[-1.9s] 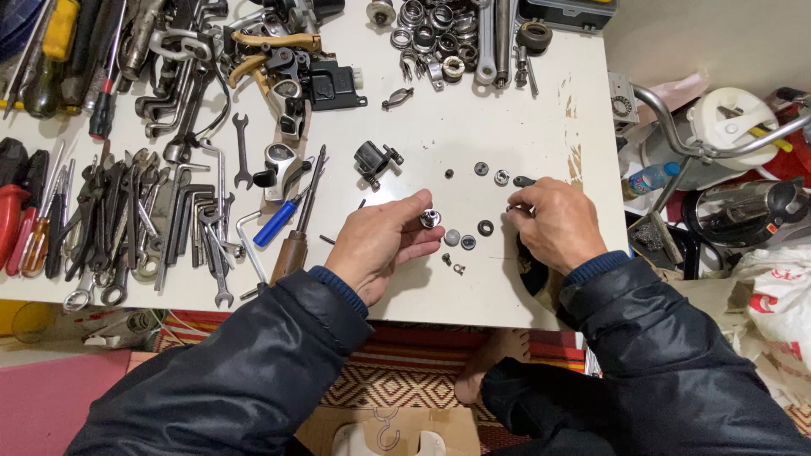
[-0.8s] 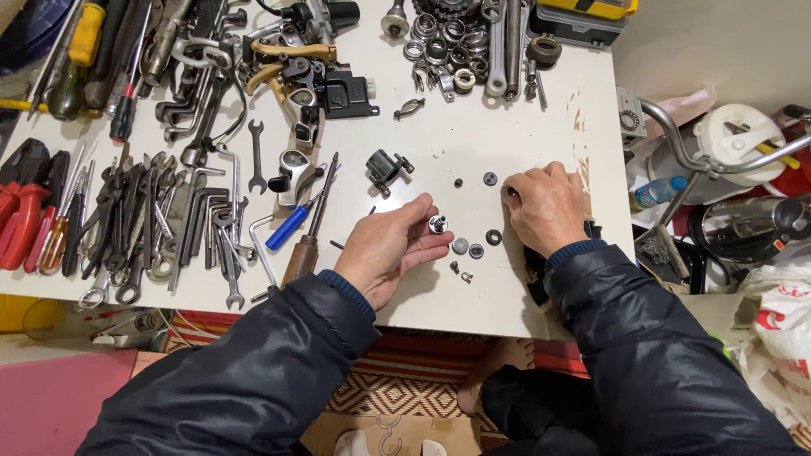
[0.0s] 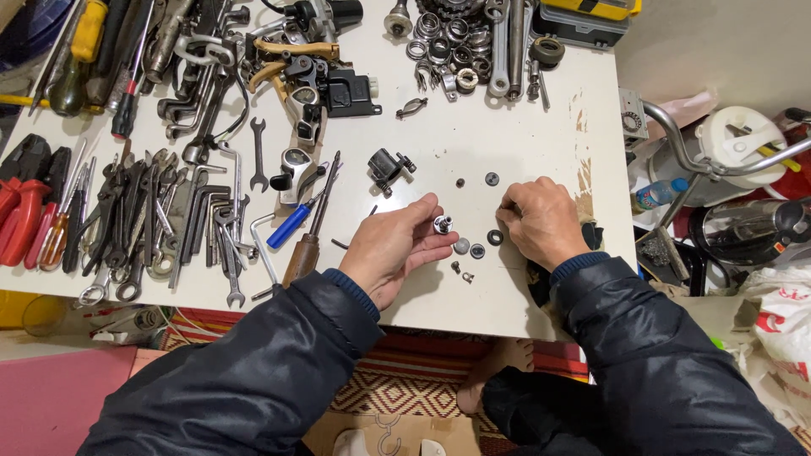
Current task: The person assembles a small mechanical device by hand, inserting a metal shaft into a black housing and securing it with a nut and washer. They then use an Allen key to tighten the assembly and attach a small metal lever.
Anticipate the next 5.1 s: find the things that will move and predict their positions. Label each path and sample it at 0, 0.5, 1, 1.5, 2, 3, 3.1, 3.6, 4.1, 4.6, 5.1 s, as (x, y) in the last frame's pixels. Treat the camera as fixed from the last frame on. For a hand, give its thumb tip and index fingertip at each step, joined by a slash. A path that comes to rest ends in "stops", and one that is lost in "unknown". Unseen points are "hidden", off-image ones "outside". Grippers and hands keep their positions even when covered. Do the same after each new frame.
silver metal collar: hidden (482, 201) (454, 224) (453, 227) (455, 224) (459, 222) (458, 222) (458, 224) (454, 224) (456, 220) (459, 215)
left hand: (434, 196)/(442, 216) (434, 197)/(443, 217) (441, 197)/(447, 216) (440, 200)/(447, 220) (443, 203)/(447, 221) (453, 211)/(458, 220) (453, 210)/(456, 220) (450, 209)/(454, 219) (445, 207)/(449, 214) (437, 220)/(446, 212) (443, 216)/(449, 208)
right hand: (504, 213)/(507, 209) (474, 214)/(486, 171) (449, 235)/(456, 193) (447, 237)/(452, 199) (446, 233)/(457, 198) (448, 228)/(463, 187) (449, 229)/(463, 188) (450, 230)/(460, 188) (453, 237)/(459, 197) (460, 232)/(457, 209) (460, 223)/(456, 202)

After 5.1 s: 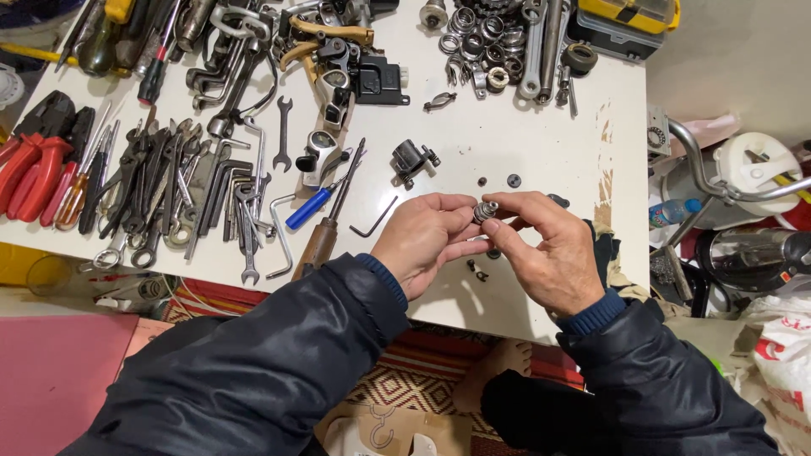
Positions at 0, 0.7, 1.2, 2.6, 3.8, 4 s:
short metal shaft: (483, 213) (493, 207) (491, 213) (409, 148) (421, 156) (440, 165)
silver metal collar: (487, 210) (496, 204) (494, 212) (410, 145) (422, 155) (442, 163)
left hand: (469, 210)/(473, 203) (480, 208)/(483, 200) (481, 210)/(483, 203) (392, 145)/(401, 143) (405, 149)/(416, 150) (426, 156)/(435, 157)
right hand: (489, 218)/(486, 197) (507, 214)/(502, 188) (503, 209)/(502, 196) (424, 201)/(452, 153) (455, 169)/(443, 138) (472, 178)/(471, 141)

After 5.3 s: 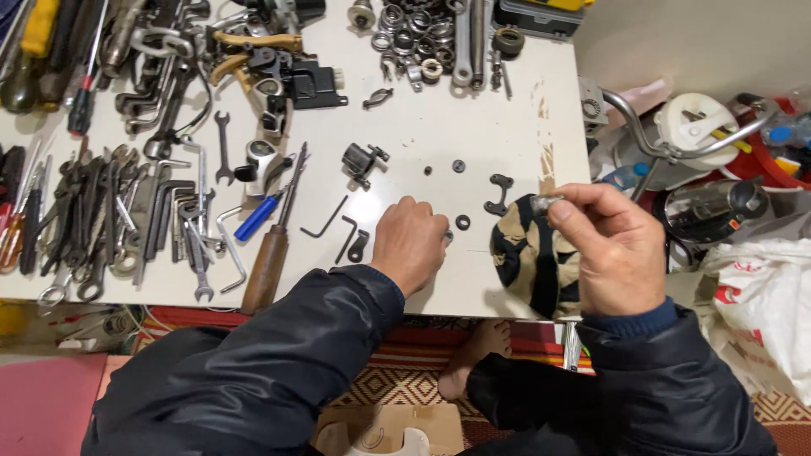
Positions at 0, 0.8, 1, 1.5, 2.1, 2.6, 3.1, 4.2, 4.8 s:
short metal shaft: (544, 203) (540, 224) (521, 226) (511, 228) (512, 231) (512, 231) (513, 230) (491, 217) (345, 135)
silver metal collar: (541, 203) (539, 224) (520, 226) (511, 226) (512, 229) (511, 230) (512, 228) (493, 215) (346, 133)
small dark bearing washer: hidden (492, 226) (493, 226) (500, 227) (504, 230) (505, 233) (505, 232) (486, 221) (340, 143)
left hand: (444, 236)/(432, 239) (491, 226)/(479, 222) (490, 225)/(484, 217) (493, 228)/(494, 218) (501, 230)/(497, 224) (500, 230)/(501, 223) (501, 224)/(502, 224) (476, 213)/(486, 207) (322, 143)/(342, 127)
right hand: (555, 205)/(559, 195) (555, 224)/(543, 218) (534, 228)/(531, 216) (522, 227)/(523, 215) (521, 229)/(520, 220) (524, 232)/(522, 220) (527, 227)/(524, 216) (532, 207)/(518, 191) (373, 198)/(396, 153)

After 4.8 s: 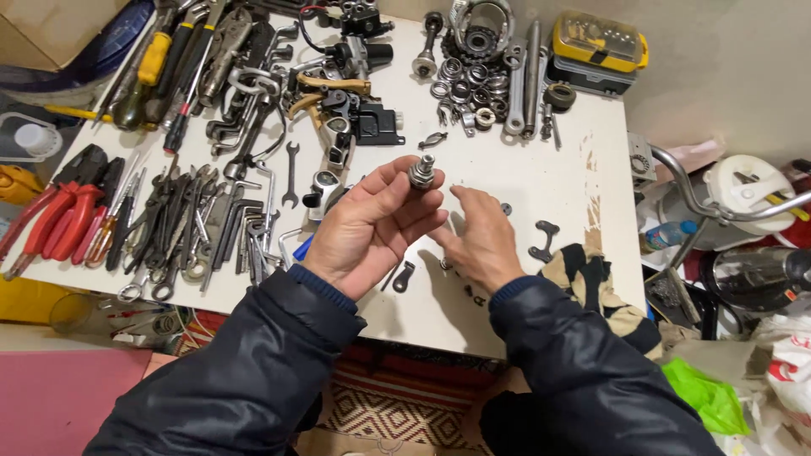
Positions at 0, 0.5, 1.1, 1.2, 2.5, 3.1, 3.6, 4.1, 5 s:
short metal shaft: (422, 171) (402, 167) (409, 168) (410, 168) (450, 189) (473, 208) hidden hidden (474, 216)
silver metal collar: (423, 170) (402, 166) (410, 167) (411, 167) (451, 188) (475, 207) hidden hidden hidden
small dark bearing washer: (419, 179) (399, 174) (406, 175) (406, 175) (444, 193) hidden hidden hidden hidden
black cylindrical housing: hidden hidden hidden hidden (506, 180) (503, 184) (483, 201) (480, 207) (477, 218)
left hand: (402, 177)/(419, 163) (378, 173)/(397, 159) (387, 172)/(404, 157) (388, 172)/(405, 157) (429, 193)/(440, 178) (454, 212)/(464, 199) (455, 211)/(467, 199) (454, 215)/(466, 205) (450, 221)/(467, 209)
right hand: (428, 228)/(454, 188) (406, 210)/(415, 198) (439, 213)/(431, 199) (439, 210)/(431, 199) (523, 198)/(530, 148) (515, 207)/(539, 155) (486, 221)/(513, 165) (480, 226)/(502, 174) (472, 235)/(483, 190)

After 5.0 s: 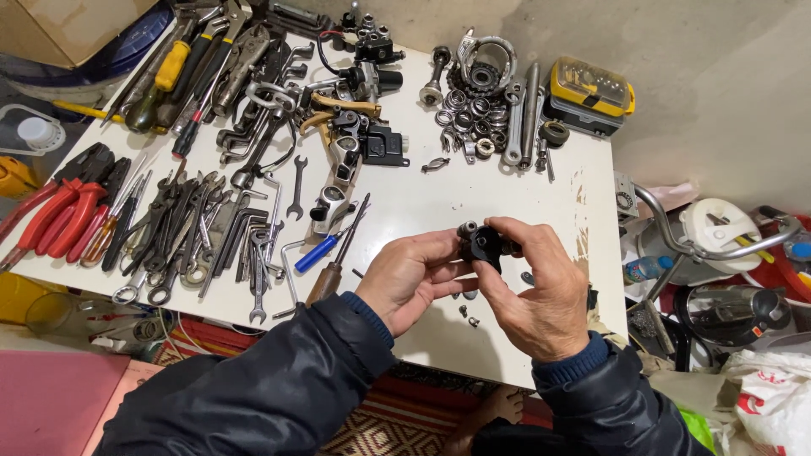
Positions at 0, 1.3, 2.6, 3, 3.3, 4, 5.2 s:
black cylindrical housing: (484, 243) (488, 244) (472, 257) (480, 256) (483, 255) (488, 245) (485, 243)
left hand: (456, 243)/(471, 233) (467, 241)/(469, 230) (473, 265)/(457, 238) (480, 256)/(464, 237) (474, 255)/(465, 238) (474, 238)/(457, 229) (494, 262)/(473, 207)
right hand: (479, 258)/(492, 217) (483, 262)/(508, 226) (464, 276)/(483, 235) (471, 272)/(493, 232) (475, 274)/(501, 232) (475, 274)/(503, 226) (498, 261)/(503, 233)

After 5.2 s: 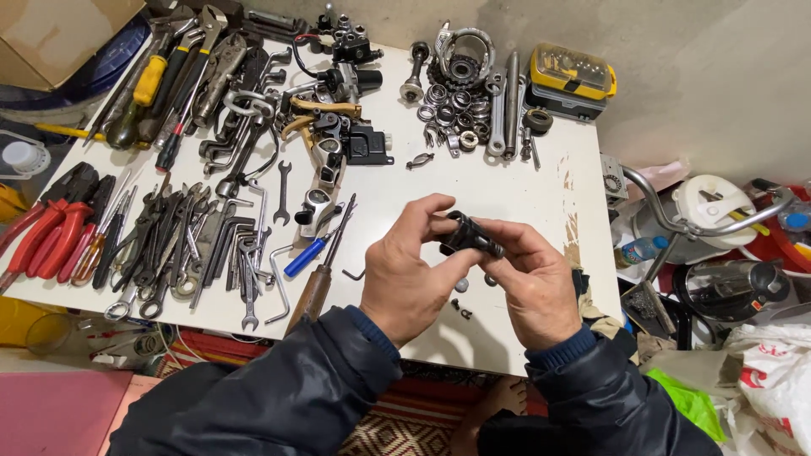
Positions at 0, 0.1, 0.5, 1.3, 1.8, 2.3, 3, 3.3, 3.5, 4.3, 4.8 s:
black cylindrical housing: (466, 236) (468, 236) (472, 243) (471, 243) (466, 242) (459, 244) (465, 259) (458, 280) (457, 285) (423, 243) (427, 244)
left hand: (474, 253)/(449, 200) (472, 255)/(457, 198) (463, 249)/(474, 197) (473, 258)/(471, 246) (471, 255)/(467, 215) (466, 259)/(460, 214) (491, 274)/(460, 225) (444, 239)/(467, 280) (452, 251)/(469, 268) (408, 218)/(425, 240) (412, 218)/(433, 240)
right hand: (481, 253)/(485, 225) (478, 253)/(480, 231) (471, 271)/(469, 231) (476, 274)/(464, 235) (479, 263)/(462, 230) (473, 263)/(474, 242) (479, 262)/(475, 249) (473, 267)/(462, 259) (466, 270)/(458, 262) (461, 288)/(464, 277) (463, 289)/(463, 274)

